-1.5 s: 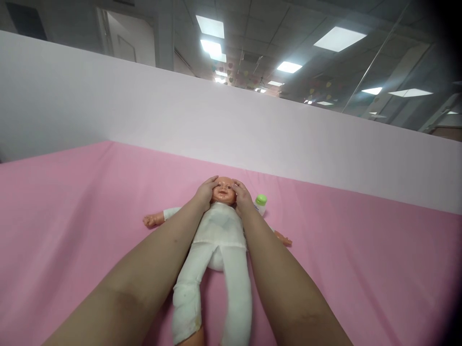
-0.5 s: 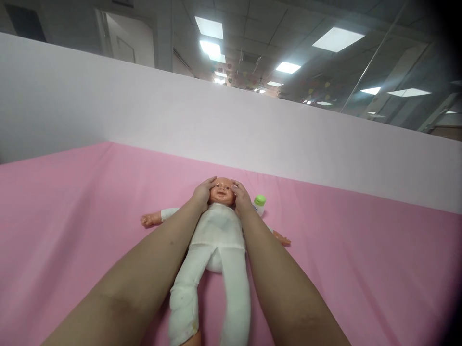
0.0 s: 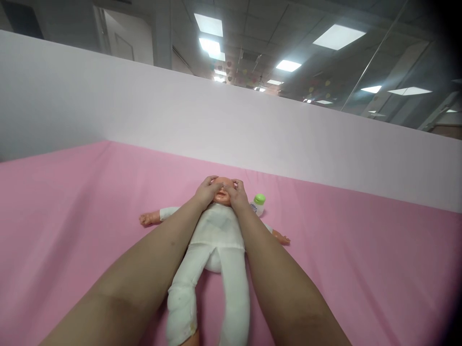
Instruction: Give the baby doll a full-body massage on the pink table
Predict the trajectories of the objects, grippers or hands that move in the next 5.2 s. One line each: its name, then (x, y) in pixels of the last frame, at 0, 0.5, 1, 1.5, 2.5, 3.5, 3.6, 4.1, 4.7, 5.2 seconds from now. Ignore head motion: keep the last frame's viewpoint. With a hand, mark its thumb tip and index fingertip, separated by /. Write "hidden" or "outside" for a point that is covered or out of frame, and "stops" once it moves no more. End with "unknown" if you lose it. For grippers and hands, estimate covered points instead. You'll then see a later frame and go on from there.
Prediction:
left hand: (222, 184)/(218, 177) (215, 181)/(215, 178) (213, 200)/(210, 193) (216, 204)/(208, 186) (212, 201)/(206, 191) (214, 201)/(208, 188) (214, 201)/(208, 189) (208, 195)/(207, 189) (217, 202)/(210, 190) (213, 198)/(208, 191)
right hand: (225, 183)/(231, 181) (231, 185)/(230, 179) (223, 200)/(232, 190) (220, 207)/(232, 188) (219, 204)/(229, 191) (220, 204)/(230, 194) (220, 203)/(229, 195) (231, 198)/(230, 194) (220, 204)/(232, 197) (227, 200)/(230, 195)

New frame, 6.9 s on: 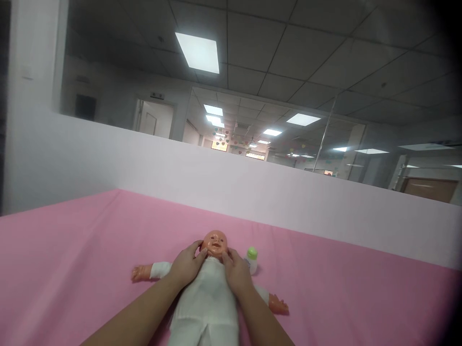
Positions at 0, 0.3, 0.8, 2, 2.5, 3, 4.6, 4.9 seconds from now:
left hand: (206, 247)/(204, 241) (205, 247)/(204, 242) (210, 253)/(204, 242) (209, 251)/(204, 242) (210, 253)/(205, 243) (208, 249)/(205, 243) (210, 246)/(207, 236) (248, 244)/(247, 251)
right hand: (225, 251)/(224, 249) (226, 251)/(224, 248) (218, 257)/(224, 251) (220, 255)/(224, 250) (218, 257)/(224, 252) (225, 253)/(225, 249) (239, 255)/(239, 246) (252, 267)/(255, 245)

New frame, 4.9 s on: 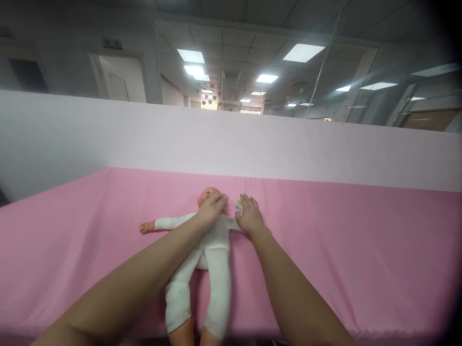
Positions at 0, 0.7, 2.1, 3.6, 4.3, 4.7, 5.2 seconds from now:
left hand: (230, 194)/(231, 200) (228, 194)/(234, 200) (195, 198)/(215, 202) (182, 194)/(199, 196) unknown
right hand: (238, 211)/(241, 195) (240, 211)/(240, 196) (186, 257)/(191, 214) (193, 249)/(192, 221) (191, 243)/(197, 212) (189, 259)/(187, 223) (186, 264)/(189, 218)

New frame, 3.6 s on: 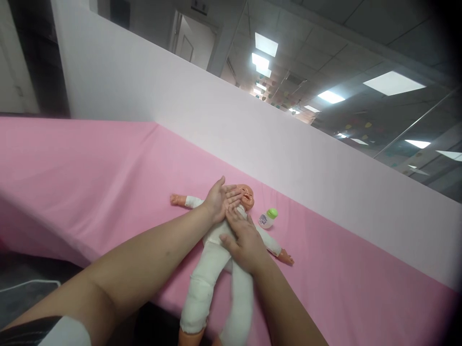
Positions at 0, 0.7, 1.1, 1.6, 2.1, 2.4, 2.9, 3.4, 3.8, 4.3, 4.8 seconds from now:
right hand: (221, 236)/(227, 209) (222, 230)/(236, 202) (217, 245)/(225, 209) (213, 249)/(231, 205) (222, 233)/(234, 204) (217, 244)/(224, 209) (218, 238)/(234, 203) (219, 239)/(227, 207) (216, 248)/(228, 208) (223, 233)/(232, 205) (244, 219)/(245, 224)

